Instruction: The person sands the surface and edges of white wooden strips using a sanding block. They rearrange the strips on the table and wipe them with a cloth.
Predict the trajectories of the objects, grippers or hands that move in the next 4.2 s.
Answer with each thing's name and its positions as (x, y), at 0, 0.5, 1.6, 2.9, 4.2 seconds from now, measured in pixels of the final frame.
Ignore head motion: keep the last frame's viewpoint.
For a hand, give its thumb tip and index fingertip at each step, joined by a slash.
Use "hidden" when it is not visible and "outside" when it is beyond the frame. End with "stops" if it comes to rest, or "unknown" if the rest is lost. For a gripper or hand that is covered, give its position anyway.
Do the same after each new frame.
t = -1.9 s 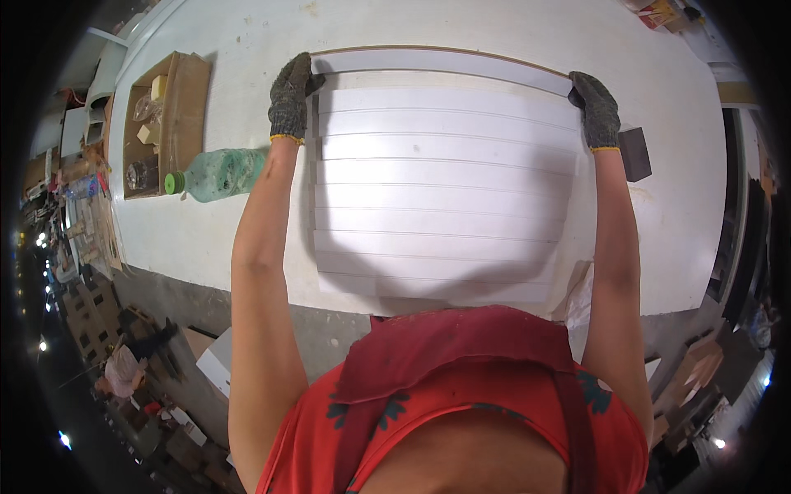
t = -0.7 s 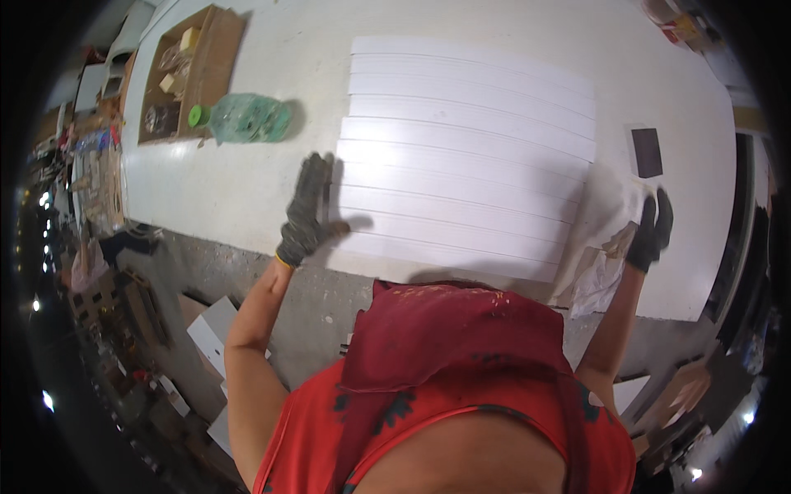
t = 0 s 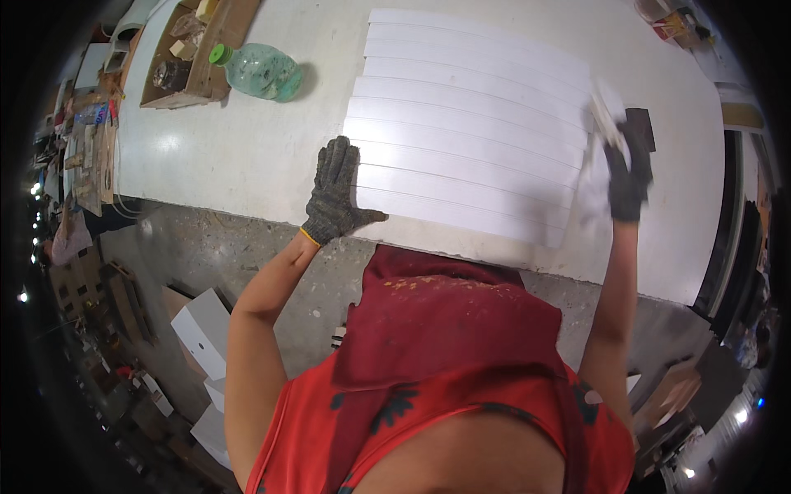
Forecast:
dark sanding block: (640, 128) (640, 128) (643, 131) (416, 24) (462, 17)
stained white cloth: (603, 148) (379, 199) (619, 231) stops
left hand: (381, 214)/(354, 147) (386, 210)/(359, 147) (385, 43)/(374, 19) (397, 31)/(401, 11) (383, 2)/outside
right hand: (610, 144)/(621, 126) (396, 217)/(381, 193) (639, 132)/(647, 132) (429, 42)/(437, 23) (464, 32)/(476, 23)

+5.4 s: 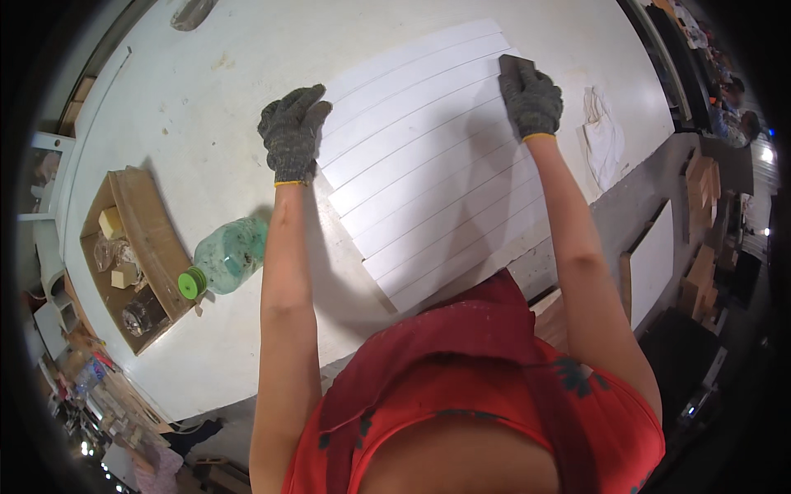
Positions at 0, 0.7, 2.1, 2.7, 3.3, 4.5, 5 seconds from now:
dark sanding block: (517, 72) (398, 137) (402, 111) (518, 85) (506, 111) (459, 195) (449, 199)
left hand: (325, 110)/(316, 94) (348, 174)/(331, 143) (341, 173)/(328, 142) (345, 174)/(332, 142) (341, 169)/(325, 138) (407, 296)/(390, 231) (405, 292)/(389, 231)
right hand: (489, 83)/(499, 72) (401, 159)/(396, 137) (400, 130)/(394, 113) (505, 90)/(511, 76) (491, 117)/(499, 99) (451, 216)/(453, 193) (444, 217)/(440, 197)

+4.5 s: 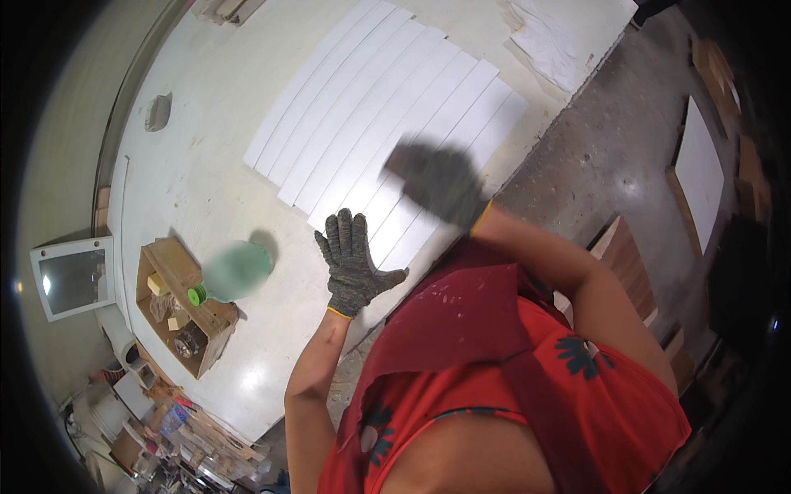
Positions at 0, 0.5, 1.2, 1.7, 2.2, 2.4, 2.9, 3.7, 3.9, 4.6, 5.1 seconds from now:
dark sanding block: (405, 161) (398, 168) (438, 158) (401, 207) (365, 232) (403, 45) (355, 68) (393, 46) (351, 85) (306, 126) (307, 124)
left hand: (404, 272)/(358, 216) (401, 269)/(356, 215) (401, 269)/(353, 217) (400, 271)/(349, 229) (409, 263)/(348, 249) (411, 261)/(343, 256) (412, 261)/(340, 258) (288, 181)/(259, 180) (293, 164)/(269, 160) (290, 167)/(267, 161) (290, 170)/(266, 164)
right hand: (407, 182)/(397, 161) (401, 186)/(387, 169) (442, 180)/(429, 158) (416, 225)/(393, 216) (388, 241)/(359, 237) (399, 61)/(397, 43) (358, 86)/(345, 70) (407, 58)/(381, 42) (367, 94)/(344, 86) (324, 128)/(304, 122) (327, 130)/(301, 124)

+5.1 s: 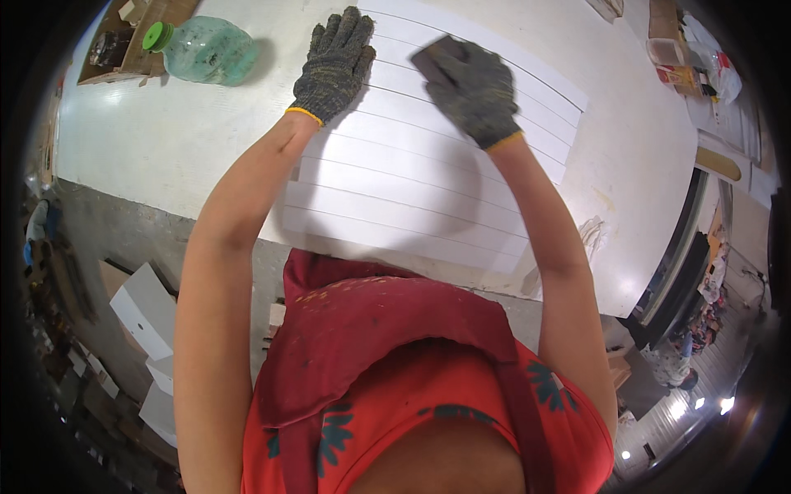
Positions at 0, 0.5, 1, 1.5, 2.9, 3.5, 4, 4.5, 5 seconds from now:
dark sanding block: (436, 61) (445, 90) (424, 81) (509, 110) (573, 77) (590, 89) (564, 59) (408, 22) (384, 50)
left hand: (368, 50)/(368, 20) (374, 49)/(372, 19) (374, 47)/(374, 18) (369, 47)/(368, 18) (366, 16)/outside (364, 19)/outside (361, 16)/outside (356, 17)/outside (349, 18)/outside
right hand: (434, 85)/(435, 54) (440, 114)/(448, 78) (420, 103)/(418, 75) (485, 114)/(504, 101) (561, 77)/(577, 83) (576, 91)/(582, 97) (544, 58)/(555, 56) (392, 42)/(401, 20) (381, 70)/(388, 42)

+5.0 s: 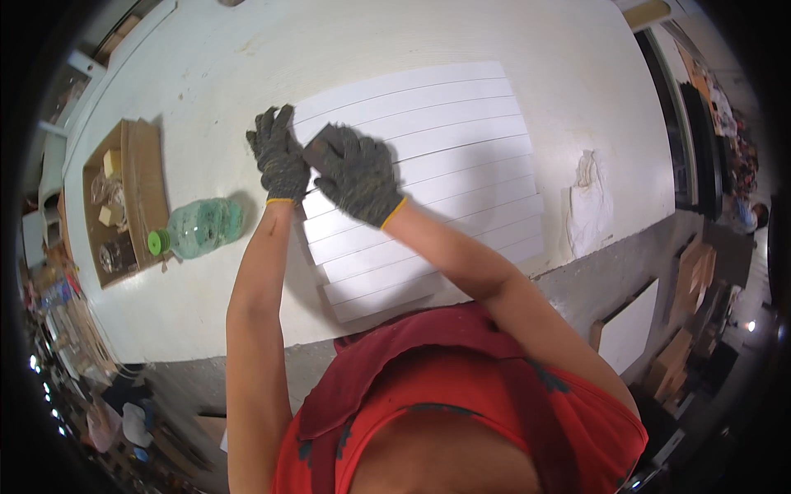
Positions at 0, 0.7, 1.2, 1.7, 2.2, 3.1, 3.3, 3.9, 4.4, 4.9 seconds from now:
dark sanding block: (325, 149) (411, 150) (359, 187) (586, 142) (561, 132) stops
stained white cloth: (588, 206) (588, 206) (588, 206) (588, 206) (586, 232) (448, 221) (456, 273) (464, 261) (492, 119) (478, 103)
green plastic bottle: (200, 228) (200, 228) (200, 228) (200, 228) (200, 228) (342, 287) (423, 304) (429, 305) (201, 208) (204, 206)
white wooden strip: (424, 191) (424, 191) (460, 188) stops
left hand: (285, 135)/(290, 108) (282, 134)/(287, 108) (275, 136)/(272, 111) (308, 273)/(293, 248) (238, 230)/(180, 237) (360, 295)/(335, 253) (426, 309)/(417, 264) (426, 297)/(423, 268) (225, 202)/(187, 198) (282, 137)/(271, 116)
right hand: (334, 164)/(324, 141) (405, 174)/(404, 153) (362, 213)/(363, 187) (583, 145)/(603, 132) (588, 198)/(594, 187) (463, 172)/(435, 160) (470, 198)/(422, 168) (480, 184)/(429, 153) (492, 95)/(495, 76) (477, 105)/(500, 81)

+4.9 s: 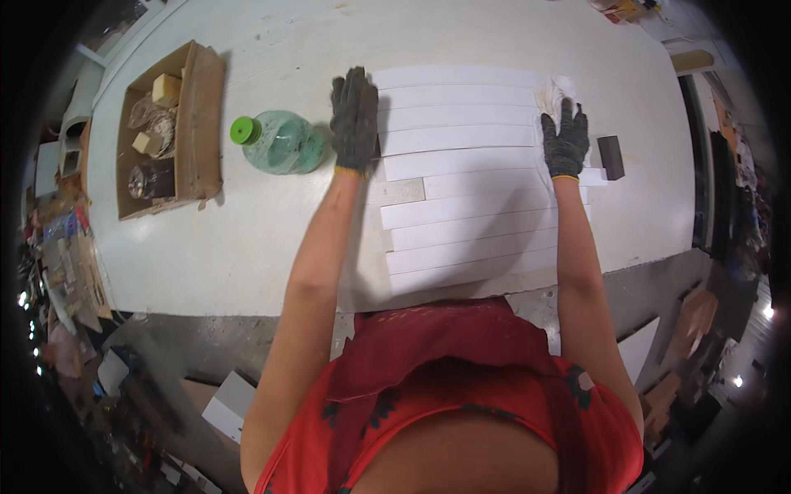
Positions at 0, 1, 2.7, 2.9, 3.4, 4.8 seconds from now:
stained white cloth: (556, 114) (419, 118) (582, 179) (580, 175) (571, 177) (571, 183)
white wooden strip: (463, 136) (463, 136) (400, 151) (434, 135) stops
left hand: (375, 98)/(366, 76) (396, 84)/(402, 77) (362, 179)/(368, 151) (387, 163)/(396, 134) (380, 166)/(372, 140) (410, 306)/(403, 244)
right hand: (543, 116)/(566, 100) (411, 135)/(407, 111) (571, 179)/(586, 165) (571, 177)/(583, 164) (548, 174)/(561, 159) (559, 187)/(571, 169)

